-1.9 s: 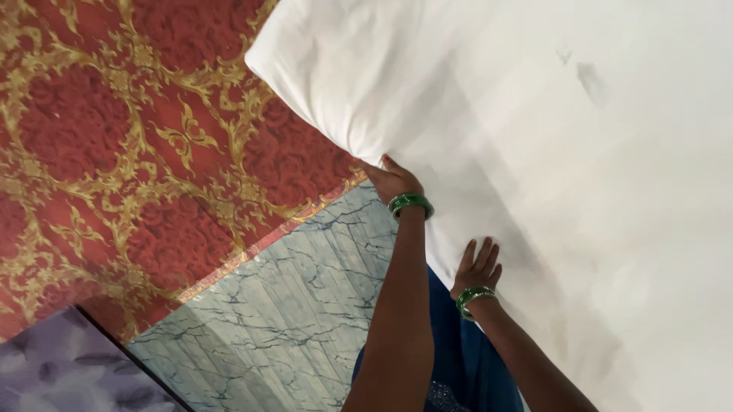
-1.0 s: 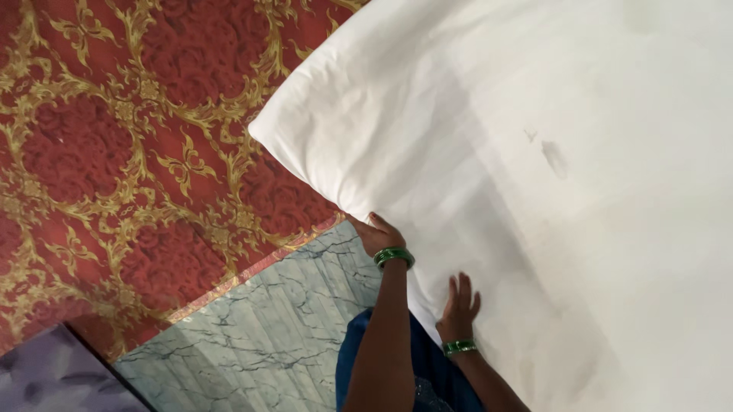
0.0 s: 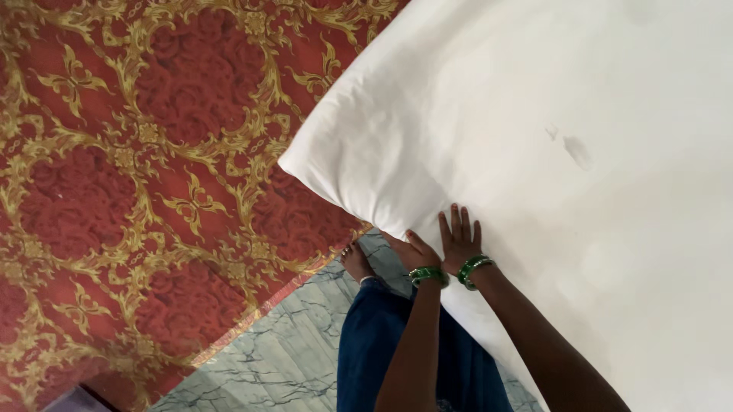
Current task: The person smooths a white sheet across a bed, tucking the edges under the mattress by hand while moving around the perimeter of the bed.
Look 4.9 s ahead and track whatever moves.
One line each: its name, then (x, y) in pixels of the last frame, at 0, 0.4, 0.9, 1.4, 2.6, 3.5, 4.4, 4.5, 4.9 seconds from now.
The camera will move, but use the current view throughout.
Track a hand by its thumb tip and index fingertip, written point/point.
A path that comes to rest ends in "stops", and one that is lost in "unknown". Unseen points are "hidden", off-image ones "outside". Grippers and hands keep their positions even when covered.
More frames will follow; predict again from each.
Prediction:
white bed sheet: (550, 183) (511, 189) (485, 191) (489, 179) (513, 99) (537, 52) (522, 73) (515, 69) (514, 84)
left hand: (408, 231)/(380, 230) (350, 210)/(314, 207) (325, 155)/(310, 147) (330, 130)/(299, 107) (327, 58)/(326, 66) (326, 68)/(328, 83) (329, 63)/(331, 80) stops
right hand: (450, 258)/(445, 212) (387, 229)/(396, 187) (365, 222)/(383, 175) (358, 224)/(382, 176) (377, 190)/(389, 150) (437, 18)/(427, 13) (463, 36)/(505, 15) (454, 28)/(505, 5) (440, 28)/(504, 4)

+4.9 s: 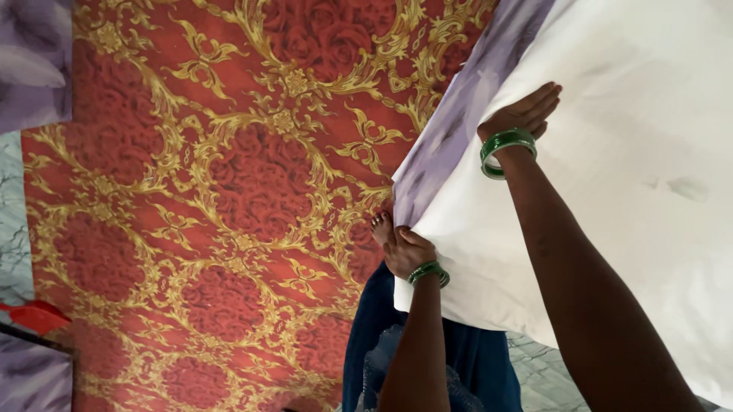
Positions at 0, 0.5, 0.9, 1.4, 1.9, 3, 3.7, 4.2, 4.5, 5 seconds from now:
white bed sheet: (601, 200) (619, 183) (635, 175) (499, 296) (415, 381) (436, 365) (433, 351) (430, 341) stops
left hand: (403, 228)/(406, 229) (405, 230)/(406, 229) (405, 235)/(406, 235) (345, 344)/(350, 339) (300, 394)/(309, 389) (374, 322)/(364, 307) (366, 332)/(371, 305) (399, 266)/(378, 255) (387, 270)/(388, 251) (381, 250)/(382, 242)
right hand: (488, 123)/(556, 86) (483, 128)/(547, 93) (477, 124)/(552, 89) (393, 273)/(425, 252) (340, 359)/(365, 346) (330, 371)/(353, 355) (327, 374)/(349, 352) (329, 370)/(350, 350) (328, 367)/(349, 347) (329, 362)/(352, 347)

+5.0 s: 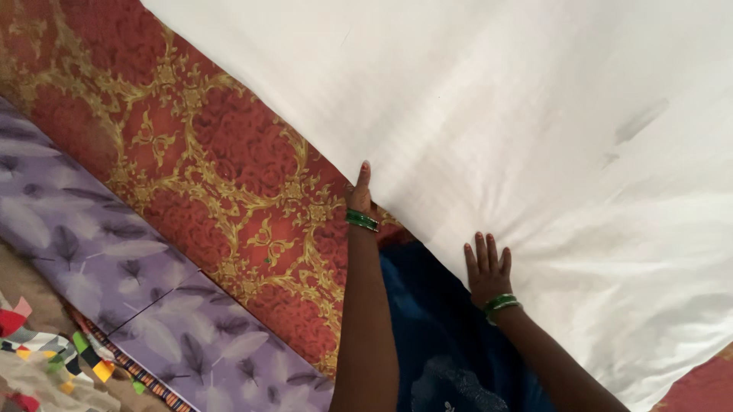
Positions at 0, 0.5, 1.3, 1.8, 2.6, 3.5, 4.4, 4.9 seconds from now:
white bed sheet: (510, 143) (479, 143) (406, 122) (397, 96) (370, 60) (346, 39) (302, 7) (285, 22)
left hand: (366, 168)/(369, 165) (367, 168)/(365, 158) (288, 117)/(307, 128) (294, 98)/(295, 93) (255, 75)/(265, 74) (257, 60)/(264, 61) (221, 33)/(232, 40) (222, 32)/(235, 36)
right hand: (478, 275)/(470, 242) (448, 240)/(446, 202) (392, 190)/(405, 151) (388, 180)/(400, 151) (387, 187)/(399, 149) (301, 100)/(301, 51) (292, 86)/(291, 44) (259, 51)/outside

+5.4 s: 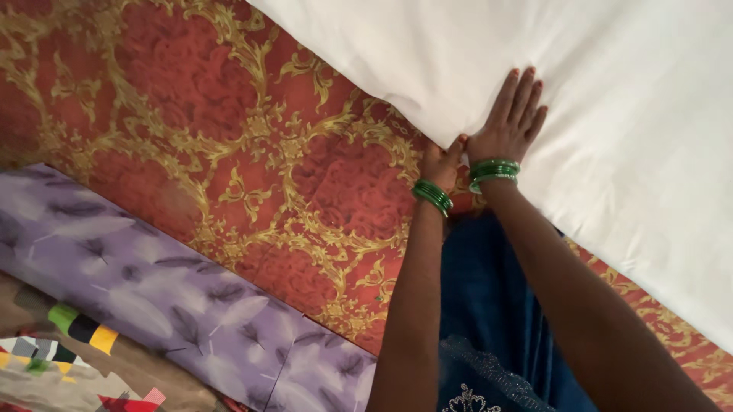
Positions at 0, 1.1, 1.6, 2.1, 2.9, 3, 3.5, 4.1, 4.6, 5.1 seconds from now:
white bed sheet: (555, 114) (503, 24) outside outside outside outside outside outside outside outside
left hand: (463, 135)/(459, 126) (353, 23)/(353, 28) (311, 22)/(323, 31) outside outside outside outside outside outside outside
right hand: (488, 130)/(522, 70) (490, 122)/(516, 63) (482, 104)/(513, 58) (484, 121)/(515, 67) (450, 84)/(467, 2) (425, 74)/(429, 8) (407, 66)/(411, 13) (404, 75)/(410, 12) stops

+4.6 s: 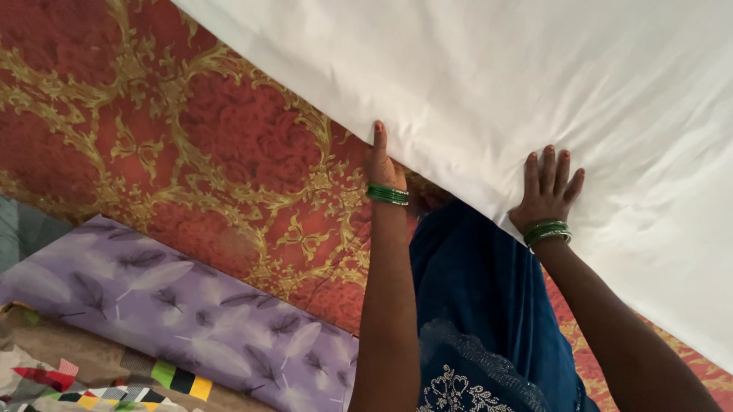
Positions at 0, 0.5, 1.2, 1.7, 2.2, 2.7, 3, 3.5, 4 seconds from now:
white bed sheet: (533, 120) (528, 117) (507, 109) (499, 106) (474, 41) (463, 17) (462, 8) outside outside
left hand: (378, 126)/(380, 120) (348, 124)/(346, 112) (320, 101)/(323, 87) (312, 85)/(278, 86) (306, 21)/(250, 9) (304, 10)/outside (305, 11)/outside (299, 7)/outside (294, 9)/outside
right hand: (524, 202)/(535, 155) (520, 201)/(533, 155) (525, 199)/(532, 158) (525, 201)/(533, 157) (519, 203)/(528, 162) (522, 203)/(533, 159) (528, 190)/(532, 151) (350, 88)/(364, 45) (356, 86)/(355, 41)

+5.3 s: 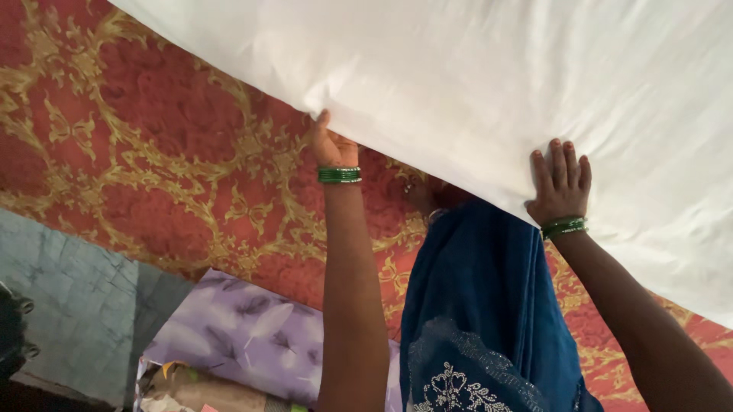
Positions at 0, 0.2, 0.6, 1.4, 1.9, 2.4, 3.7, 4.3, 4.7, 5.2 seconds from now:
white bed sheet: (504, 114) (496, 108) (486, 102) (473, 69) (462, 46) (445, 33) (359, 16) outside outside outside
left hand: (322, 110)/(322, 96) (307, 98)/(312, 87) (291, 95)/(302, 85) (257, 87)/(249, 68) (231, 60)/(229, 49) (198, 53)/(214, 45) (149, 19)/(161, 20) outside outside (183, 91)/(165, 88)
right hand: (534, 194)/(537, 154) (531, 196)/(536, 156) (531, 196)/(535, 155) (544, 197)/(538, 161) (416, 134)/(397, 93) (349, 116)/(316, 71) (359, 123)/(332, 78) (352, 120)/(328, 75) (334, 115)/(313, 70) (338, 116)/(312, 70)

